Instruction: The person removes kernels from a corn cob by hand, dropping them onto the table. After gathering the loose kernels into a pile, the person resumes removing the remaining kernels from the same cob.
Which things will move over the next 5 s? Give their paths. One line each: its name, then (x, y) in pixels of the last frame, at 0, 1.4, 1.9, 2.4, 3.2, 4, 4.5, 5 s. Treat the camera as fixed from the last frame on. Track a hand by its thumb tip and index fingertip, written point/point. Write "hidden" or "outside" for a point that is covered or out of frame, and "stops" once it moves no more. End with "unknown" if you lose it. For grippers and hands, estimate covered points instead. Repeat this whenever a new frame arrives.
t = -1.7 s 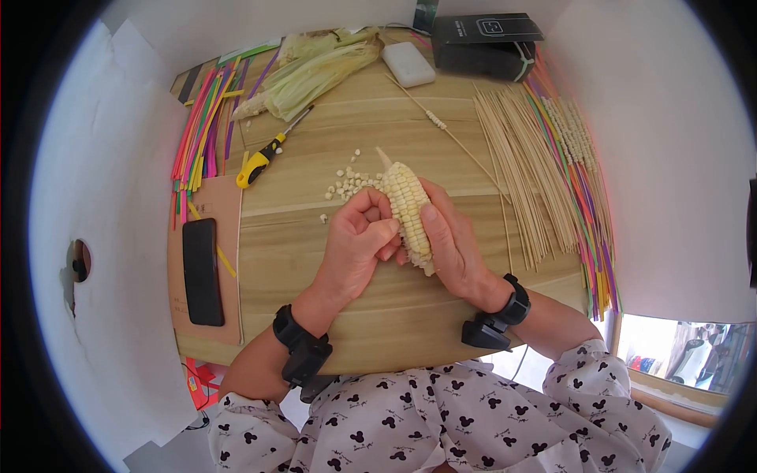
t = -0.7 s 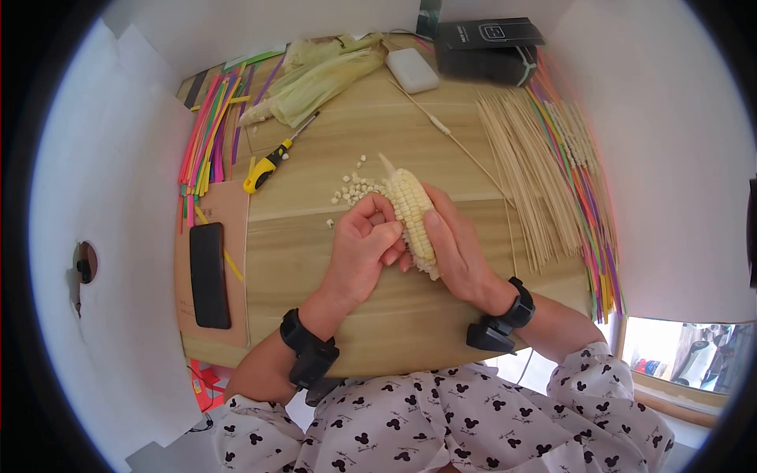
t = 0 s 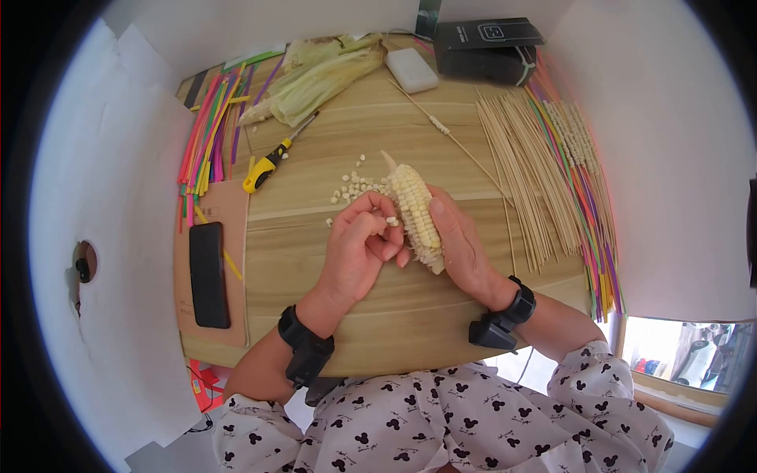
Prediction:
pale yellow corn cob: (415, 214) (413, 215) (412, 217) (422, 207) (434, 198) (431, 199) (443, 192) (452, 181)
corn kernel: (285, 155) (285, 155) (285, 155) (285, 155) (285, 155) (323, 162) (350, 168) hidden
left hand: (384, 218)/(390, 215) (395, 211)/(390, 213) (387, 217)/(386, 211) (374, 204)/(378, 201) (359, 186)/(371, 181) (288, 176)/(284, 145) (332, 177)/(339, 155) (446, 336)/(464, 324)
right hand: (437, 197)/(409, 187) (430, 211)/(410, 186) (433, 209)/(407, 190) (445, 188)/(415, 184) (458, 178)/(424, 184) (456, 179)/(422, 182) (467, 175)/(432, 182) (475, 169)/(443, 174)

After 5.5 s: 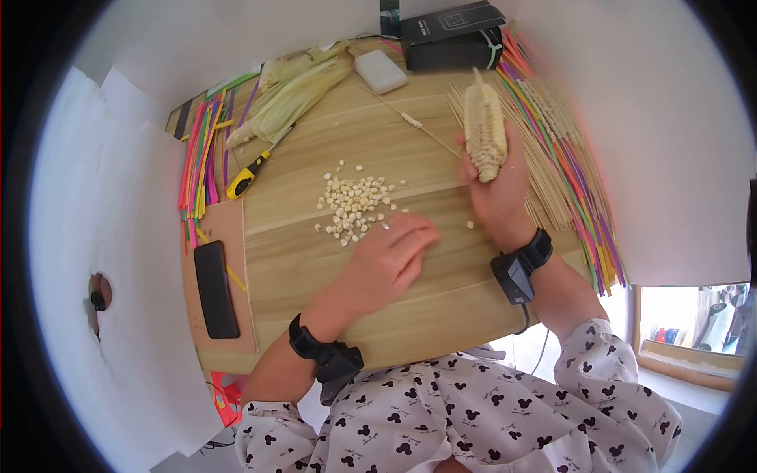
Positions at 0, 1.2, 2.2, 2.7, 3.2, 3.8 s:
pale yellow corn cob: (485, 129) (398, 202) (401, 195) (357, 202) (369, 211) (368, 211)
left hand: (419, 250)/(435, 235) (351, 178)/(352, 184) (374, 194)/(385, 185) (333, 197)/(360, 187) (352, 210)/(370, 193) (348, 207)/(372, 198)
right hand: (506, 122)/(472, 120) (412, 178)/(387, 182) (417, 176)/(404, 170) (385, 233)/(393, 255) (384, 233)/(399, 263) (389, 239)/(398, 254)

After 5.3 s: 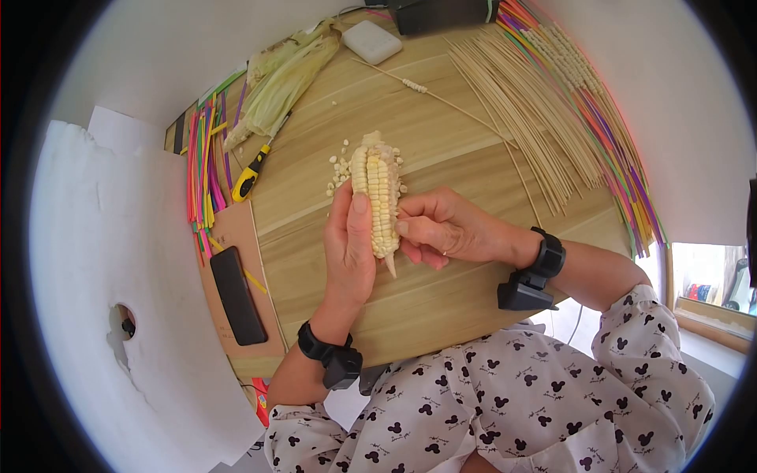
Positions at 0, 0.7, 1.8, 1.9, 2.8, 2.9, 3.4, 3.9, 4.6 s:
pale yellow corn cob: (377, 197) (375, 198) (339, 187) (339, 187) (362, 191) (360, 191) (352, 188) stops
left hand: (357, 193)/(379, 179) (353, 191)/(376, 177) (312, 186)/(343, 180) (312, 186)/(344, 181) (333, 190)/(368, 182) (332, 190)/(365, 180) (332, 190)/(350, 176) (342, 193)/(352, 171) (330, 190)/(349, 175)
right hand: (397, 225)/(415, 251) (398, 222)/(411, 247) (402, 189)/(399, 202) (404, 186)/(398, 198) (393, 223)/(406, 249) (392, 218)/(406, 247) (388, 214)/(408, 233) (391, 221)/(399, 235) (396, 206)/(407, 229)

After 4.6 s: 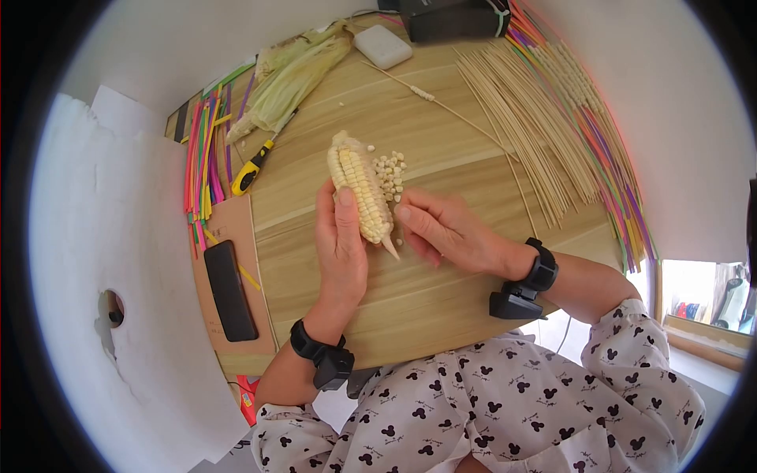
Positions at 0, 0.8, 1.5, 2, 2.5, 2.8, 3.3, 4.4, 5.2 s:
pale yellow corn cob: (360, 189) (360, 188) (363, 190) (342, 184) (327, 182) (330, 182) (363, 188) (374, 194) (390, 204)
left hand: (336, 189)/(354, 176) (343, 191)/(354, 173) (342, 190)/(362, 177) (320, 186)/(344, 172) (305, 183)/(329, 175) (307, 181)/(331, 172) (351, 186)/(367, 173) (375, 202)/(364, 170) (394, 226)/(381, 178)
right hand: (401, 209)/(409, 233) (394, 226)/(406, 242) (407, 214)/(410, 239) (410, 193)/(417, 213) (493, 209)/(511, 194) (474, 214)/(477, 199) (395, 219)/(408, 239) (396, 230)/(411, 248) (425, 186)/(429, 220)

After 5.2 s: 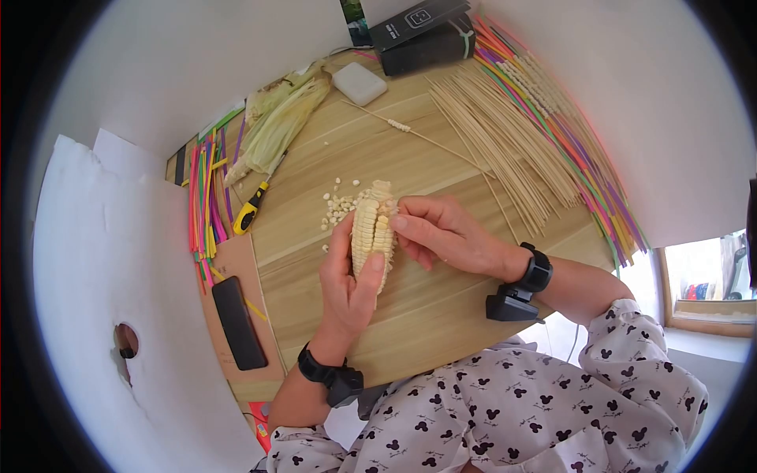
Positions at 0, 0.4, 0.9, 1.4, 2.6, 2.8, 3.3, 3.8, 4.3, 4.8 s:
pale yellow corn cob: (373, 235) (372, 237) (375, 235) (375, 235) (373, 233) (376, 233) (373, 235) (371, 233) (349, 226) (359, 230)
left hand: (377, 255)/(363, 212) (379, 256)/(354, 210) (382, 257)/(361, 211) (379, 256)/(360, 211) (380, 247)/(361, 212) (384, 250)/(361, 210) (379, 249)/(363, 213) (374, 244)/(357, 212) (348, 229)/(347, 208) (358, 235)/(352, 211)
right hand: (397, 218)/(407, 247) (398, 224)/(405, 245) (399, 220)/(401, 244) (400, 222)/(408, 245) (394, 223)/(401, 242) (400, 221)/(411, 243) (401, 226)/(400, 244) (402, 216)/(410, 241) (406, 205)/(391, 193) (412, 186)/(402, 201)

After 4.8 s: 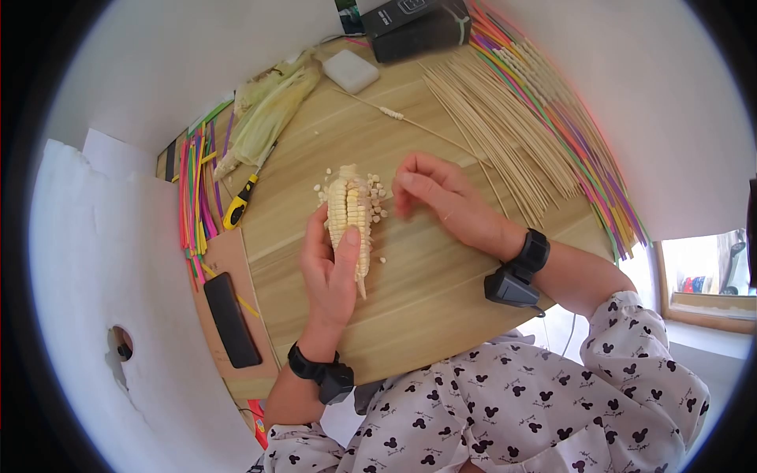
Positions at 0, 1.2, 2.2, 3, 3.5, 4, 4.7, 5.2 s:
pale yellow corn cob: (350, 222) (368, 227) (327, 219) (358, 224) (367, 225) (365, 227) (348, 220) (364, 224)
left hand: (349, 227)/(343, 202) (376, 243)/(352, 202) (315, 220)/(324, 201) (363, 235)/(341, 197) (374, 242)/(349, 201) (371, 241)/(353, 204) (342, 222)/(349, 204) (371, 239)/(347, 199)
right hand: (405, 175)/(395, 191) (391, 219)/(395, 241) (399, 207)/(412, 205) (382, 225)/(399, 244) (387, 224)/(390, 246) (391, 219)/(404, 245) (387, 216)/(404, 225) (386, 226)/(397, 248)

